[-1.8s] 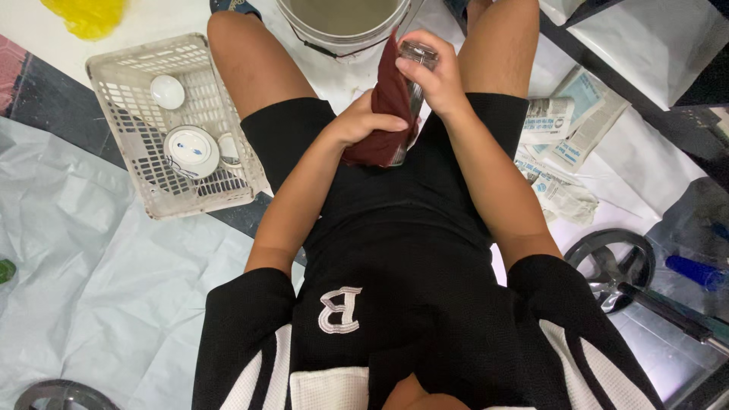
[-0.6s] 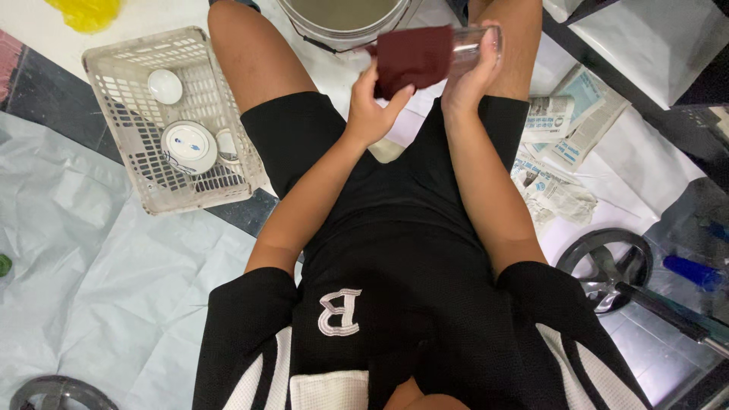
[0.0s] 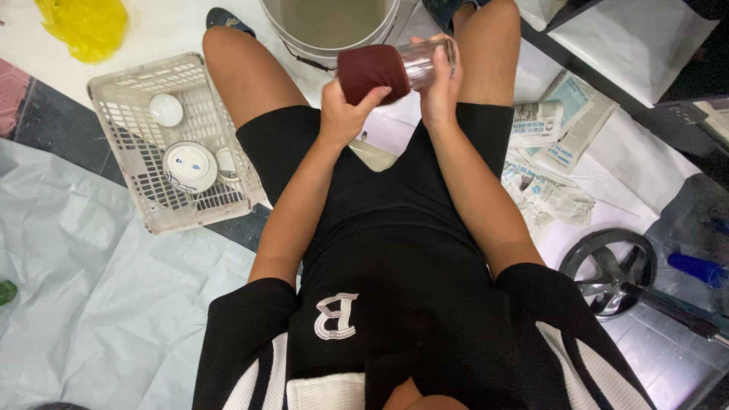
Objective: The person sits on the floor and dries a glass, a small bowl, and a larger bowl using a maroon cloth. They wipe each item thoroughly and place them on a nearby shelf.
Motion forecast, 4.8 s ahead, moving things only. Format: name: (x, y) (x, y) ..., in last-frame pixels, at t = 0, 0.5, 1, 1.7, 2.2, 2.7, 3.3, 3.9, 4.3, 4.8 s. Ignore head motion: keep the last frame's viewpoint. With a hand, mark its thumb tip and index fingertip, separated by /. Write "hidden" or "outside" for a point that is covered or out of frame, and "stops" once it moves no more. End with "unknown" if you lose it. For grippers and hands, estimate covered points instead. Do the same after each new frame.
clear drinking glass: (417, 65) (389, 87) (383, 140) (429, 176) (546, 249) (585, 318) (621, 336) (584, 340) (572, 397) (597, 263)
maroon cloth: (371, 73) (354, 92) (384, 109) (415, 157) (566, 226) (651, 330) (691, 341) (642, 339) outside (649, 252)
left hand: (385, 89)/(376, 75) (366, 104)/(348, 98) (335, 152)/(372, 79) (417, 183)/(432, 118) (560, 267)/(586, 187) (627, 358)/(672, 341) (657, 354)/(715, 360) (626, 367)/(690, 326) outside/(701, 409) (629, 284)/(693, 223)
right hand: (440, 49)/(432, 38) (417, 65)/(398, 78) (386, 186)/(402, 140) (415, 216)/(404, 176) (491, 263)/(518, 211) (513, 312)/(518, 276) (549, 336)/(552, 294) (532, 312)/(584, 296) (515, 365)/(532, 336) (532, 271)/(545, 229)

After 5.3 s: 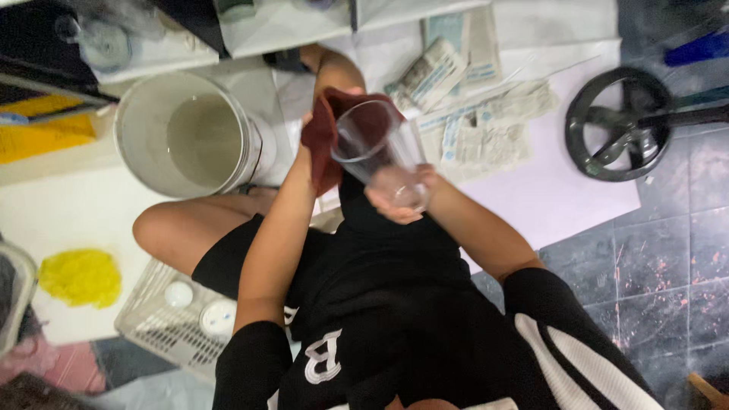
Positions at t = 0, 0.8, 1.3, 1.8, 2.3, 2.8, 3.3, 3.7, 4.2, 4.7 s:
maroon cloth: (322, 139) (286, 132) (283, 135) (270, 135) (238, 135) (186, 238) (200, 266) (212, 267) (239, 260) (255, 258)
small white cup-like bowl: (213, 309) (213, 309) (213, 309) (213, 309) (213, 309) (213, 309) (213, 309) (213, 309) (222, 287) (223, 281)
white plastic basket: (182, 317) (182, 317) (182, 317) (182, 317) (182, 317) (182, 317) (181, 316) (200, 299) (194, 304) (194, 304)
left hand: (327, 95)/(342, 85) (277, 117)/(283, 111) (273, 123)/(279, 118) (255, 122)/(264, 111) (209, 145)/(208, 119) (130, 255)/(134, 237) (209, 279)/(178, 293) (247, 274)/(223, 266) (236, 273)/(236, 273) (230, 272)/(236, 271)

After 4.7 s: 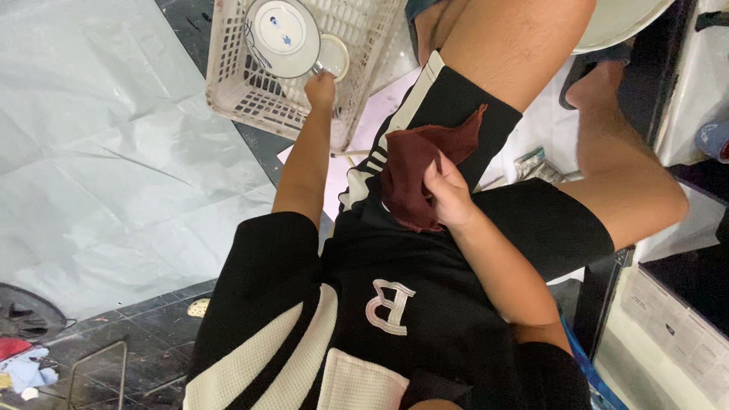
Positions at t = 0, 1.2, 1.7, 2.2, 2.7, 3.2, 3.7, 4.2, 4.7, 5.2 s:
maroon cloth: (424, 169) (433, 177) (490, 207) (527, 217) (644, 197) (548, 138) (555, 145) (586, 153) (565, 159) (592, 126)
small white cup-like bowl: (330, 57) (363, 62) (523, 88) outside hidden hidden hidden hidden hidden hidden
left hand: (334, 51)/(327, 49) (345, 37)/(337, 45) unknown
right hand: (433, 166)/(412, 145) (485, 169)/(454, 141) (532, 204)/(494, 174) (592, 227)/(573, 191) (596, 233)/(623, 210) (528, 212)/(553, 205) (600, 168)/(603, 152) (599, 165)/(606, 150) (594, 152)/(593, 147) (587, 146)/(608, 136)

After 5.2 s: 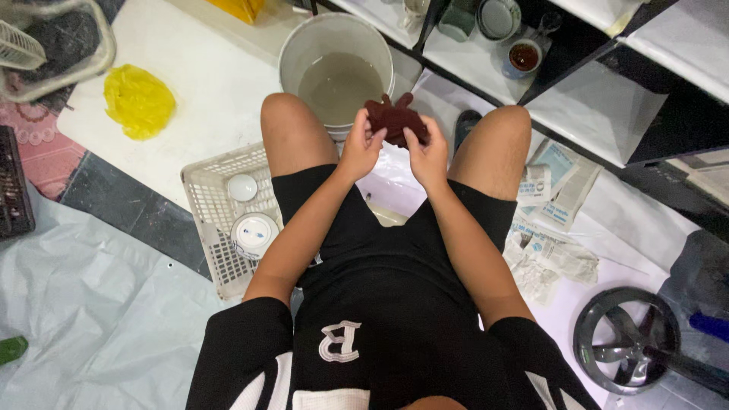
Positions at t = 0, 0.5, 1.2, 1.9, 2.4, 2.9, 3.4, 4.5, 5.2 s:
maroon cloth: (394, 121) (395, 151) (397, 145) (395, 148) (388, 158) (394, 154) (384, 130) (396, 144) (395, 148)
left hand: (385, 130)/(380, 112) (388, 125)/(384, 121) (393, 139)/(383, 122) (384, 151)/(376, 134) (382, 141)/(372, 143) (387, 148)/(381, 139) (377, 138)/(375, 130) (387, 148)/(382, 140) (393, 146)/(376, 143)
right hand: (404, 130)/(411, 116) (409, 124)/(408, 121) (396, 134)/(411, 134) (395, 152)/(407, 145) (401, 147)/(400, 141) (392, 153)/(412, 151) (398, 144)/(407, 127) (407, 149)/(405, 135) (406, 151)/(408, 139)

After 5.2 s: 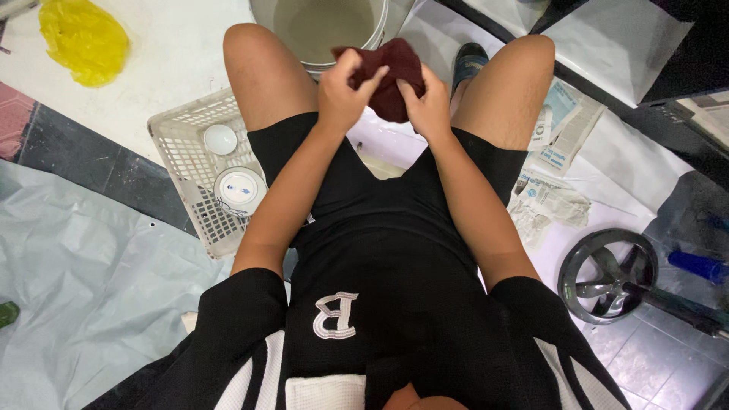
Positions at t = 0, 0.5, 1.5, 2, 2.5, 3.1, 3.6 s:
maroon cloth: (388, 77) (435, 91) (455, 103) (458, 88) (417, 105) (338, 46) (279, 197)
white shallow dish with blue markings: (239, 189) (239, 189) (239, 189) (239, 189) (239, 189) (239, 189) (227, 175)
left hand: (386, 75)/(366, 73) (407, 97)/(393, 92) unknown
right hand: (400, 82)/(402, 67) (404, 94)/(425, 64) (428, 93)/(435, 104) (428, 95)/(426, 94) (399, 108)/(400, 96) (294, 57)/(279, 36) (271, 191)/(267, 192)

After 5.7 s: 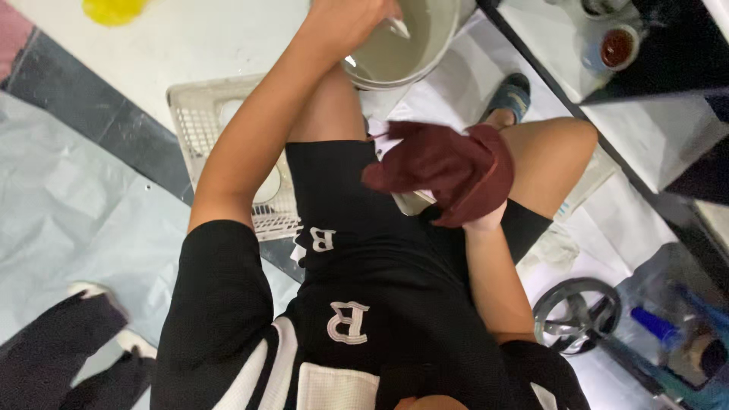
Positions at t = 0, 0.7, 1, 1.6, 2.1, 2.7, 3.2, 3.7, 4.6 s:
maroon cloth: (447, 169) (469, 175) (473, 163) (457, 176) (409, 168) (396, 152) (403, 160) (481, 131) (442, 120)
white shallow dish with blue markings: hidden (451, 155) (442, 154) (424, 152) hidden hidden (390, 141) hidden hidden
right hand: (420, 178)/(419, 143) (452, 176)/(456, 164) (450, 164)/(470, 149) (425, 190)/(440, 155) (400, 218)/(398, 167) (431, 189)/(441, 151) (442, 150)/(455, 140) (497, 136)/(506, 127) (442, 149)/(470, 120)

